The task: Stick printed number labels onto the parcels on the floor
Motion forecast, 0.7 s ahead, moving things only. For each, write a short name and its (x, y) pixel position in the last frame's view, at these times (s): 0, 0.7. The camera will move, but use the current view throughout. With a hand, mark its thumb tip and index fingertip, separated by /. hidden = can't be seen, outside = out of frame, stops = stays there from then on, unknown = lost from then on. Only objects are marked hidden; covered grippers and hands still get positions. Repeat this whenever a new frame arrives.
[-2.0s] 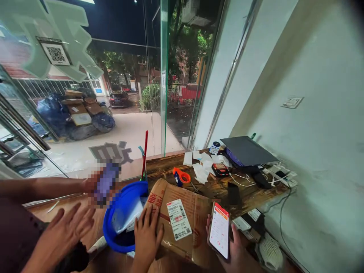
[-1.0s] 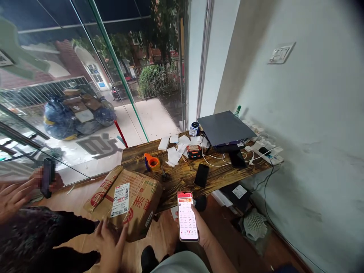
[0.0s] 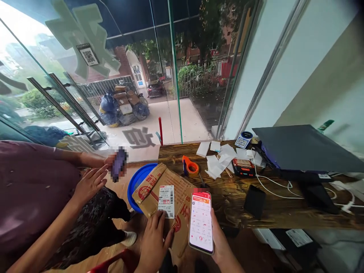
smartphone with red and white screen: (201, 221) (193, 215)
right hand: (208, 208)/(192, 207) (198, 201)/(187, 202)

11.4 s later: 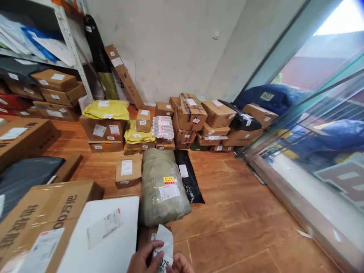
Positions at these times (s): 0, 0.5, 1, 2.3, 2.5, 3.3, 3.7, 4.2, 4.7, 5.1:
strip of printed number labels: (163, 249) (169, 233) (166, 232) (166, 249) (165, 253) (166, 259) (164, 263) (164, 270) (166, 251) (166, 252)
number label 7026: hidden (168, 242) (166, 238) (167, 246) (167, 240) (166, 254) (167, 252) (167, 254) (169, 256) (169, 257)
left hand: (165, 251)/(164, 245) (169, 224)/(172, 216) (166, 228)/(164, 210) (170, 245)/(170, 224) (171, 246)/(173, 235) (171, 260)/(160, 260) (171, 254)/(159, 259) (165, 260)/(165, 270) (167, 256)/(167, 239) (166, 257)/(166, 240)

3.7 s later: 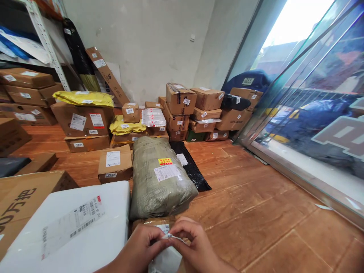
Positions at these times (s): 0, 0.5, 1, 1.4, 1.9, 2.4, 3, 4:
strip of printed number labels: (167, 254) (167, 266) (167, 235) (168, 237) (170, 244) (166, 227) (171, 236) (171, 222)
number label 7026: (169, 237) (171, 239) (172, 242) (174, 242) (174, 258) hidden hidden (176, 268)
left hand: (176, 238)/(158, 252) (168, 251)/(170, 269) (169, 236)/(168, 221) (168, 239)/(167, 224) (170, 259)/(173, 217) (170, 250)/(169, 213) (184, 258)/(170, 215) (174, 267)/(166, 209)
right hand: (168, 240)/(167, 240) outside/(170, 272) (175, 240)/(174, 239) (177, 239)/(173, 237) (176, 231)/(173, 221) (170, 245)/(171, 235) (189, 261)/(182, 262) (176, 224)/(177, 223)

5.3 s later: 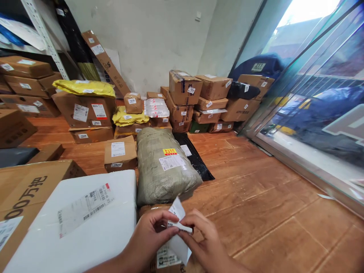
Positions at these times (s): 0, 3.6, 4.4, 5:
strip of printed number labels: (179, 231) (166, 240) (166, 241) (183, 242)
number label 7026: hidden (169, 239) (169, 239) (177, 197)
left hand: (180, 230)/(178, 220) (170, 247)/(158, 255) (172, 249)/(157, 255) (177, 258)/(158, 259)

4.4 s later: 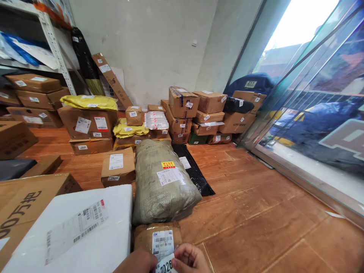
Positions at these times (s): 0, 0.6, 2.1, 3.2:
strip of printed number labels: (162, 268) (181, 270) hidden hidden
number label 7026: (166, 266) (175, 214) (174, 212) (174, 212)

